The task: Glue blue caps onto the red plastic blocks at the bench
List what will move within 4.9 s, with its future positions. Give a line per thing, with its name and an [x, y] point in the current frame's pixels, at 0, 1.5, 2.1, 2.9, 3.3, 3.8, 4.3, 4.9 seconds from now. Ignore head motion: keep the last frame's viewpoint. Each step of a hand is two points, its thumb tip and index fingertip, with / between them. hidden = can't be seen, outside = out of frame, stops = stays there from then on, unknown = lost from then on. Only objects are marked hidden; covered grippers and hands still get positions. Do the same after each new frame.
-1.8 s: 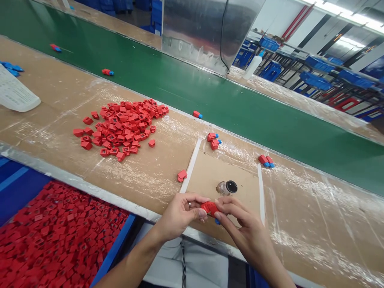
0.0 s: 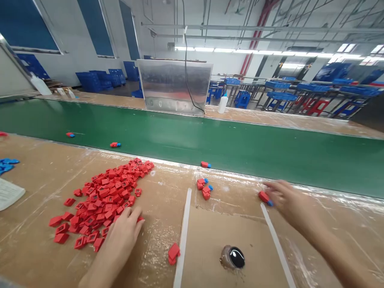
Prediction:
red plastic block: [139, 218] outside outside outside outside outside outside outside
red block with blue cap: [206, 165] outside outside outside outside [251, 284] outside outside
left hand: [139, 218]/[141, 223] outside outside outside outside outside outside outside

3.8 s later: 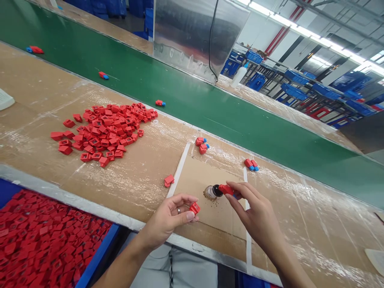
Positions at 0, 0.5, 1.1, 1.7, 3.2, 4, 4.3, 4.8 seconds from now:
red block with blue cap: [228, 190] [209, 209] [203, 215] [201, 219] hidden hidden hidden hidden
red plastic block: hidden hidden hidden hidden hidden [119, 156] [120, 161] [148, 170]
red block with blue cap: [160, 103] [160, 103] [160, 103] [160, 103] [160, 103] [160, 103] [205, 114] [243, 128]
left hand: [196, 215]/[197, 202] [198, 217]/[202, 204] [199, 219]/[202, 207] [200, 221]/[201, 213] [143, 172]/[145, 167] [120, 158]/[115, 161] [121, 164]/[119, 167] [146, 170]/[148, 164]
right hand: [230, 193]/[227, 185] [214, 213]/[210, 203] [209, 219]/[205, 213] [206, 224]/[201, 224] unknown

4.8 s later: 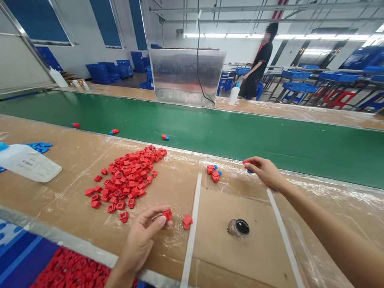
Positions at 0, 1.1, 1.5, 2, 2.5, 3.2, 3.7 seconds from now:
red plastic block: [167, 215] [218, 246] [218, 248] [219, 248] [217, 247] [219, 250] [220, 252]
red block with blue cap: [247, 165] [262, 245] [258, 245] [255, 246] [252, 239] [227, 260] [222, 267]
left hand: [166, 216]/[167, 208] [222, 253]/[218, 244] [222, 254]/[219, 244] [222, 254]/[219, 244] [221, 254]/[217, 236] [225, 260]/[223, 242] [225, 262]/[224, 245]
right hand: [242, 160]/[243, 165] [263, 235]/[254, 226] [260, 235]/[253, 228] [261, 236]/[250, 228] [259, 230]/[251, 219] [238, 255]/[230, 242] [235, 261]/[226, 250]

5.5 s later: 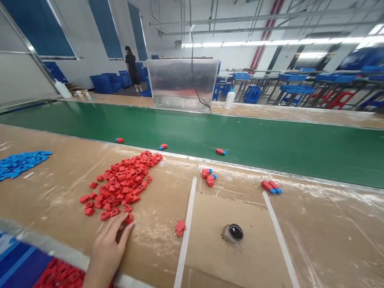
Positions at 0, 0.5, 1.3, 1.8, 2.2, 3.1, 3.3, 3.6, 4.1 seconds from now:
red plastic block: [128, 219] [152, 225] [198, 235] [211, 255] stops
red block with blue cap: [220, 151] [221, 151] [277, 222] [258, 250] [250, 251] [245, 250] [244, 249] [244, 250] [243, 244]

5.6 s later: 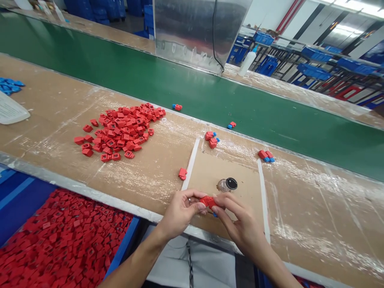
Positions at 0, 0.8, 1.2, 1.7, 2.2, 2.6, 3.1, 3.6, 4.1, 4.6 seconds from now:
red plastic block: [129, 154] [129, 154] [125, 152] [142, 164] [163, 179] [209, 197] [209, 204] [208, 204] [208, 204] [206, 200]
red block with blue cap: [232, 126] [232, 126] [232, 126] [232, 126] [269, 132] [266, 186] [249, 186] [244, 186] [243, 187] [244, 180]
left hand: [212, 203]/[212, 199] [168, 191]/[170, 184] [129, 154]/[126, 150] unknown

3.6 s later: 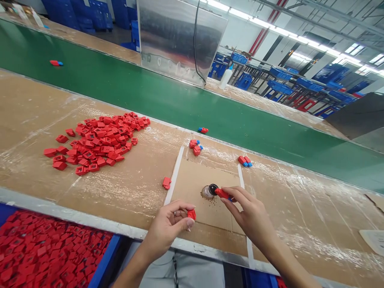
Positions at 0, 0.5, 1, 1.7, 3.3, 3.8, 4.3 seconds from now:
red block with blue cap: [224, 194] [223, 195] [223, 188] [201, 210] hidden hidden hidden
red block with blue cap: [203, 130] [203, 130] [203, 130] [203, 130] [203, 130] [203, 130] [263, 130]
left hand: [195, 220]/[195, 210] [195, 220]/[196, 210] [193, 219]/[193, 205] [195, 220]/[196, 207] [115, 166]/[116, 163] unknown
right hand: [225, 197]/[221, 191] [225, 198]/[220, 192] [226, 193]/[222, 186] [204, 216]/[202, 207] unknown

